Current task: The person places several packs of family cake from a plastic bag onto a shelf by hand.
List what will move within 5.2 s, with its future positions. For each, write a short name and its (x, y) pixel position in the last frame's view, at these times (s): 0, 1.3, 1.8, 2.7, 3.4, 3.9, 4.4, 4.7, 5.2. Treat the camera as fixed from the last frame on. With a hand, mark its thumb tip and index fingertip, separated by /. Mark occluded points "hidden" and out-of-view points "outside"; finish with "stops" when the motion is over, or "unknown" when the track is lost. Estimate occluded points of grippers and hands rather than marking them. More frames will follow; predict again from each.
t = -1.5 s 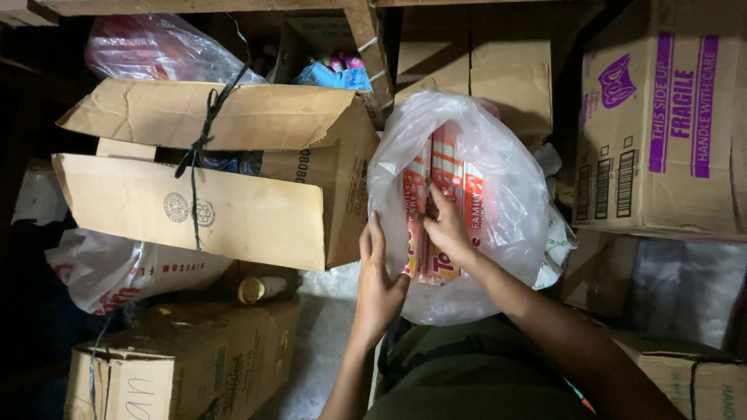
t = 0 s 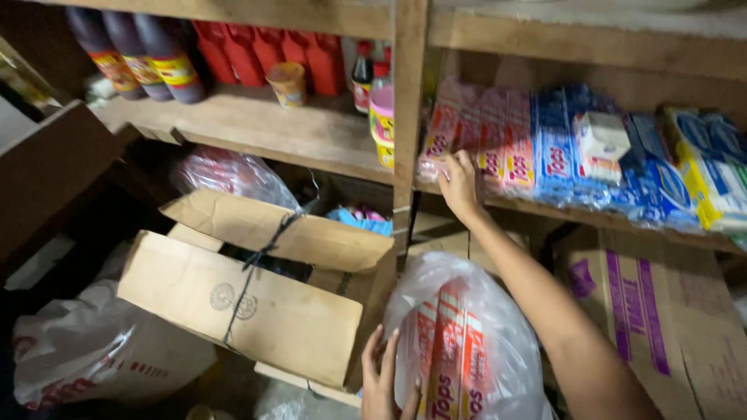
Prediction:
pink Tops Family Care pack: (441, 131) (458, 216) (491, 310) (488, 378) (461, 351) (442, 349) (444, 342) (445, 346) (444, 353)
translucent white plastic bag: (465, 344) (454, 369) (454, 369) (452, 350) (458, 349) (458, 348) (466, 351) stops
left hand: (412, 378)/(393, 332) (465, 261)/(469, 257) (491, 404)/(488, 374) outside outside outside (467, 385)/(459, 359) (455, 367)/(447, 325) (449, 378)/(452, 341)
right hand: (441, 173)/(441, 162) (483, 289)/(484, 279) (490, 312)/(485, 298) (488, 373)/(476, 364) (465, 348)/(463, 329) (448, 350)/(448, 326) (456, 342)/(464, 330) (483, 314)/(489, 304) (464, 311)/(450, 305)

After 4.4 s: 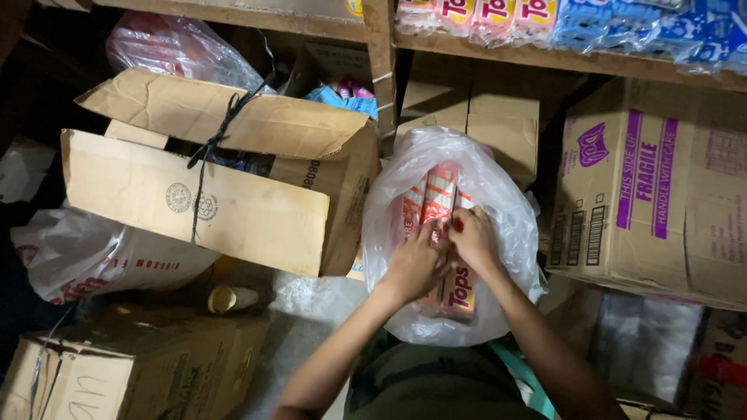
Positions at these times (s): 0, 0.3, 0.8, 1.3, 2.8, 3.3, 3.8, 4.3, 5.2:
pink Tops Family Care pack: (434, 231) (436, 234) (435, 241) (433, 245) stops
pink Tops Family Care pack: (536, 16) (536, 16) (536, 16) outside (516, 119) (438, 258) (430, 287) (423, 265) (464, 251)
left hand: (457, 269)/(451, 244) (448, 250)/(440, 210) (441, 261)/(444, 226) (444, 255)/(442, 232) (507, 167)/(510, 157) (404, 302)/(420, 281) (405, 321)/(416, 304) (402, 288)/(412, 283) (468, 293)/(443, 254)
right hand: (449, 225)/(457, 213) (479, 196)/(487, 184) (456, 198)/(440, 192) (517, 50)/(521, 31) (502, 234)/(509, 215) (519, 245)/(548, 230) (577, 219)/(573, 217) (572, 213)/(566, 208) (548, 249)/(546, 246)

